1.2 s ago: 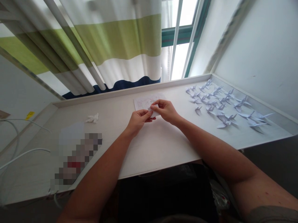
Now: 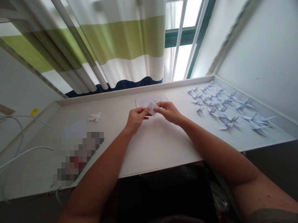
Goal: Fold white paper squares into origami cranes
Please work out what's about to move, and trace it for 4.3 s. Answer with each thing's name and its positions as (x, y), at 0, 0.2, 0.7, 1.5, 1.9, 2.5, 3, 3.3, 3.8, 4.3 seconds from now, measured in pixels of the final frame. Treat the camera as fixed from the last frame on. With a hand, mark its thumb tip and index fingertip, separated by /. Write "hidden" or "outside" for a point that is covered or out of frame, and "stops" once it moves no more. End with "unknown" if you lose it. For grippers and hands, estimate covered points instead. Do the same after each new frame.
small folded white paper square: (152, 108) (152, 109) (153, 111) (154, 109) (150, 107) (151, 109) (152, 108) (154, 117) (153, 112) (153, 111)
left hand: (152, 106)/(151, 111) (152, 106)/(152, 112) (155, 110)/(153, 110) (153, 109)/(150, 108) (149, 108)/(146, 106) (150, 107)/(151, 109) (153, 110)/(153, 115) (154, 117)/(149, 124) (151, 109)/(150, 113) (152, 111)/(152, 117)

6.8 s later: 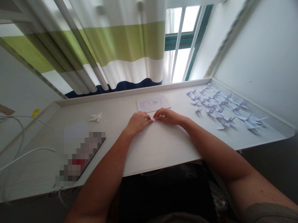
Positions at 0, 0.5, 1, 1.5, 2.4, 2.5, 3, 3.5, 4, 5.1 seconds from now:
left hand: (153, 120)/(151, 123) (152, 121)/(151, 122) (151, 121)/(152, 116) (151, 121)/(150, 116) (159, 119)/(157, 116) (158, 117)/(157, 117) stops
right hand: (155, 119)/(154, 121) (154, 117)/(154, 119) (156, 113)/(155, 114) (154, 119)/(154, 115) (156, 115)/(154, 102) (156, 115)/(154, 102) (156, 114)/(153, 105) (155, 112)/(154, 107) (154, 114)/(154, 112) (154, 113)/(155, 106)

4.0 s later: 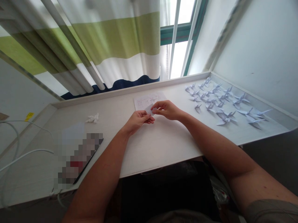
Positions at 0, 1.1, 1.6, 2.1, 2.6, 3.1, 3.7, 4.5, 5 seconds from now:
right hand: (151, 112)/(151, 111) (151, 112)/(152, 105) (151, 111)/(150, 107) (157, 113)/(149, 110) (151, 112)/(149, 111) (153, 112)/(152, 114) (154, 110)/(155, 112) (150, 108)/(154, 108) (152, 108)/(153, 113)

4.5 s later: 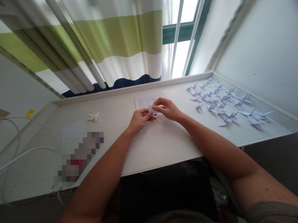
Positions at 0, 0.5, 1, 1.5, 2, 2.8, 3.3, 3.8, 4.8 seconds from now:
small folded white paper square: (153, 110) (154, 111) (153, 111) (155, 111) (154, 111) (157, 113) stops
left hand: (157, 111)/(154, 113) (157, 112)/(156, 114) (157, 114)/(153, 115) (158, 116)/(153, 117) (158, 116)/(155, 116) (161, 116)/(158, 117) (161, 116)/(157, 117) (160, 116)/(160, 118) (159, 118)/(158, 118)

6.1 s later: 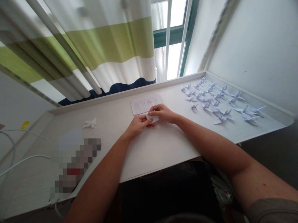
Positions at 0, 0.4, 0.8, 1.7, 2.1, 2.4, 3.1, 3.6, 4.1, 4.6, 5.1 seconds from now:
small folded white paper square: (153, 118) (149, 113) (145, 111) stops
left hand: (156, 118)/(154, 121) (151, 114)/(149, 117) (144, 109)/(143, 110) (151, 113)/(147, 114) (151, 113)/(147, 115) (147, 112)/(148, 115) (153, 114)/(149, 115) (153, 113)/(149, 114) (153, 114)/(151, 114) (152, 114)/(150, 113) (152, 114)/(149, 119)
right hand: (148, 114)/(150, 116) (148, 110)/(148, 111) (148, 113)/(146, 113) (147, 111)/(149, 110) (147, 110)/(152, 108) (147, 110)/(151, 108) (147, 110)/(150, 110) (147, 110)/(150, 105) (146, 112)/(152, 114) (147, 110)/(151, 115) (147, 109)/(152, 112)

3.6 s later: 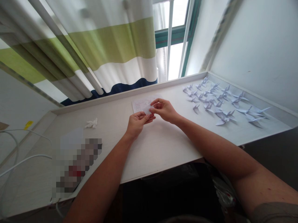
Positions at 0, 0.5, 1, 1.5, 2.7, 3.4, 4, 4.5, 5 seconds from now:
small folded white paper square: (148, 110) (148, 111) (147, 111) (148, 111) (152, 116) (151, 112) (148, 111) (151, 112) (151, 112)
right hand: (148, 111)/(151, 106) (147, 113)/(153, 114) (148, 111)/(152, 115) (148, 110)/(153, 113) (151, 115)/(151, 116) (148, 110)/(149, 107) (148, 111)/(150, 112) (147, 111)/(149, 108) (148, 113)/(149, 109)

